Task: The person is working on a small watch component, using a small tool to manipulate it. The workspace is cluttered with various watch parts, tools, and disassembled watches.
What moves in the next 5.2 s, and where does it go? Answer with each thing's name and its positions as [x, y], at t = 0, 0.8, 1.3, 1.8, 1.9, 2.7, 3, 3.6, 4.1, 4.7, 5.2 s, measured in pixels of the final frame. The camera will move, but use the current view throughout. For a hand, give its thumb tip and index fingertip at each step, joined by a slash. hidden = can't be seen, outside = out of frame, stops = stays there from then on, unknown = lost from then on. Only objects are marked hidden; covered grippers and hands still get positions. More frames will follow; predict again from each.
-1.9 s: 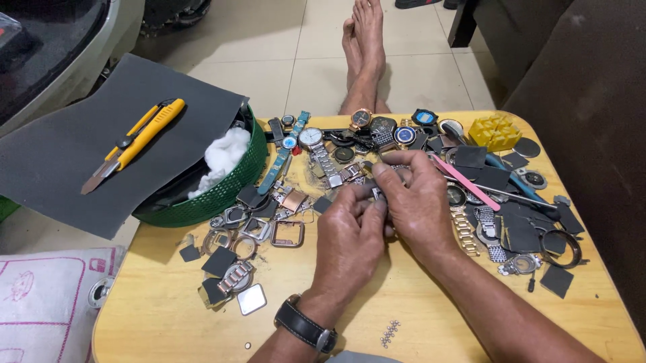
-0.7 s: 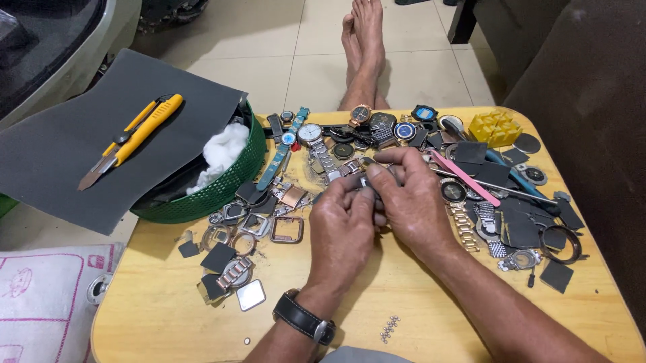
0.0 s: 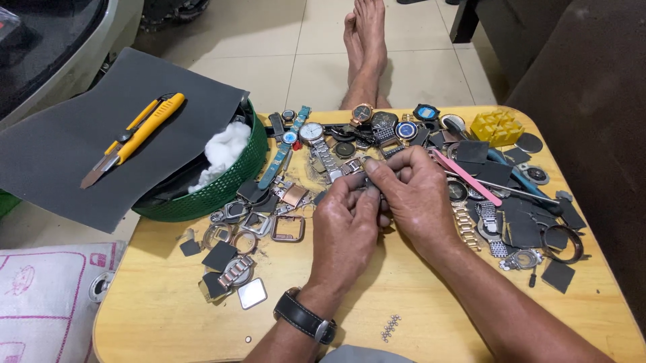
small silver watch case: [368, 184] [364, 178] [369, 181] [363, 179] [370, 185] [357, 177] stops
left hand: [372, 192]/[376, 177] [363, 188]/[364, 176] [370, 189]/[369, 176] [366, 185]/[362, 176] [376, 191]/[373, 179] [360, 183]/[360, 175] [363, 179]/[363, 174] [375, 192]/[371, 177] [373, 193]/[371, 181] [373, 192]/[370, 180] [355, 181]/[358, 175]
right hand: [368, 167]/[383, 172] [373, 173]/[377, 161] [378, 167]/[381, 153] [373, 172]/[376, 155] [377, 167]/[381, 154] [371, 173]/[376, 153] [369, 175]/[374, 155] [375, 173]/[377, 153] [376, 175]/[377, 159] [376, 173]/[379, 158] [378, 166]/[379, 154]

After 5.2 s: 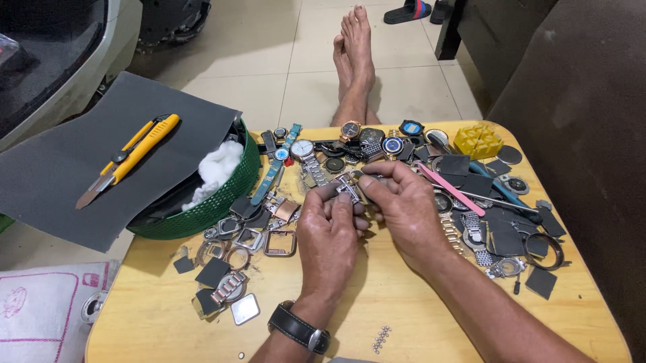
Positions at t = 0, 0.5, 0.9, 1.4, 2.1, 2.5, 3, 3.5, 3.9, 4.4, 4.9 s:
small silver watch case: [348, 192] [345, 192] [358, 197] [363, 199] [358, 199] [358, 197] [368, 203] [357, 198] [362, 200] [363, 200] [356, 198]
left hand: [342, 196]/[346, 189] [344, 197]/[349, 190] [360, 206]/[361, 190] [369, 214]/[366, 195] [368, 215]/[363, 196] [368, 213]/[362, 192] [374, 217]/[371, 199] [365, 215]/[360, 194] [370, 216]/[366, 197] [373, 216]/[367, 196] [367, 212]/[363, 194]
right hand: [365, 180]/[365, 168] [349, 187]/[352, 177] [356, 181]/[361, 172] [367, 183]/[370, 167] [361, 185]/[366, 176] [362, 185]/[372, 166] [365, 180]/[373, 171] [359, 187]/[364, 175] [363, 180]/[363, 173] [367, 180]/[372, 169] [359, 188]/[366, 179]

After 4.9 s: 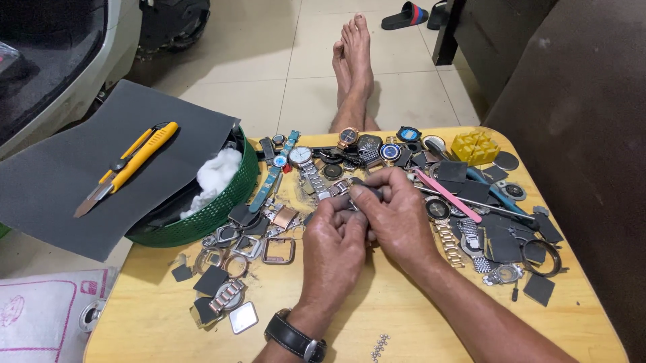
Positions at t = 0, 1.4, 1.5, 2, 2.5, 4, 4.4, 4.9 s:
left hand: [364, 219]/[360, 201] [359, 215]/[356, 198] [369, 225]/[365, 205] [364, 222]/[360, 204] [370, 225]/[368, 207] [347, 207]/[357, 207] [354, 209]/[360, 208] [354, 209]/[358, 202]
right hand: [355, 195]/[362, 186] [352, 189]/[362, 181] [362, 187]/[371, 182] [357, 196]/[364, 177] [362, 188]/[368, 178] [361, 187]/[368, 177] [363, 183]/[368, 176] [356, 186]/[364, 186]

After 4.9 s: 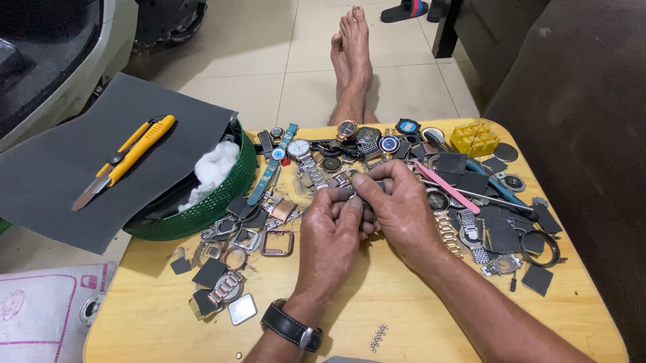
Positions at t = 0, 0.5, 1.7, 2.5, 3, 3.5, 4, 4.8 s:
left hand: [354, 201]/[358, 194] [348, 200]/[352, 191] [344, 196]/[350, 192] [347, 198]/[355, 192] [340, 196]/[348, 192] [350, 199]/[359, 196] [357, 203]/[360, 196] [353, 200]/[357, 196]

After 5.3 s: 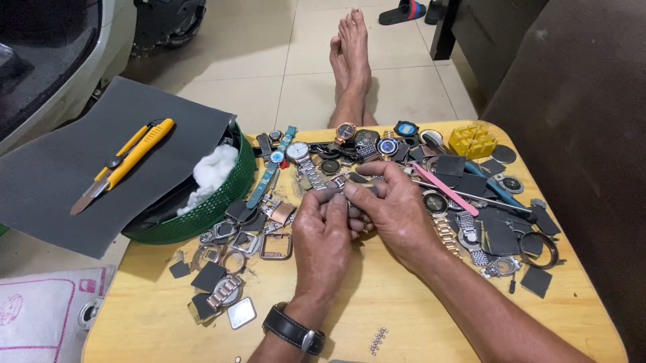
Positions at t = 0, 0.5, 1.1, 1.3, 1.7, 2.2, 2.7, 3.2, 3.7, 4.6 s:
small silver watch case: [345, 196] [351, 198] [349, 196] [354, 197] [360, 199] [358, 197] [362, 199] [353, 195] [357, 198] [357, 199]
small folded piece of dark sandpaper: [361, 185] [364, 181] [365, 183] [363, 177] [365, 174] [366, 174] [367, 171] [360, 179] stops
left hand: [338, 199]/[347, 193] [342, 197]/[351, 192] [341, 198]/[349, 192] [342, 199]/[350, 193] [349, 200]/[356, 195] [350, 200]/[357, 195] [356, 203]/[359, 196] [344, 199]/[347, 192] [350, 200]/[356, 194] [361, 206]/[360, 201]
right hand: [345, 187]/[357, 171] [354, 178]/[365, 168] [355, 179]/[366, 168] [360, 174]/[368, 167] [357, 173]/[368, 176] [356, 174]/[361, 175] [361, 171]/[369, 170] [355, 178]/[358, 181] [358, 180]/[364, 170] [360, 180]/[365, 172]

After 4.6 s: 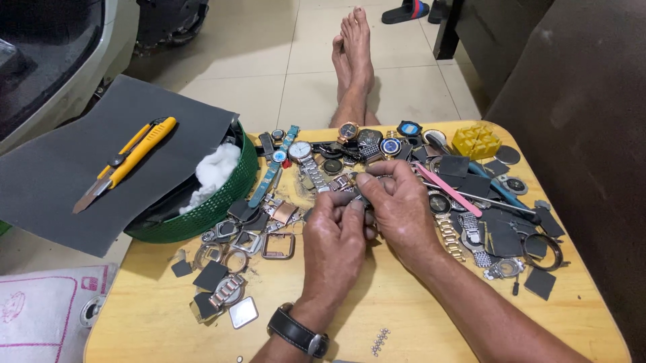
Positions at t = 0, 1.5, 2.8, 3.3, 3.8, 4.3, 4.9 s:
left hand: [363, 207]/[362, 202] [351, 199]/[356, 200] [354, 205]/[357, 204] stops
right hand: [363, 180]/[367, 173] [361, 184]/[368, 171] [360, 188]/[363, 171] [357, 193]/[359, 179] [363, 187]/[363, 182] [363, 189]/[367, 174] [360, 184]/[369, 172]

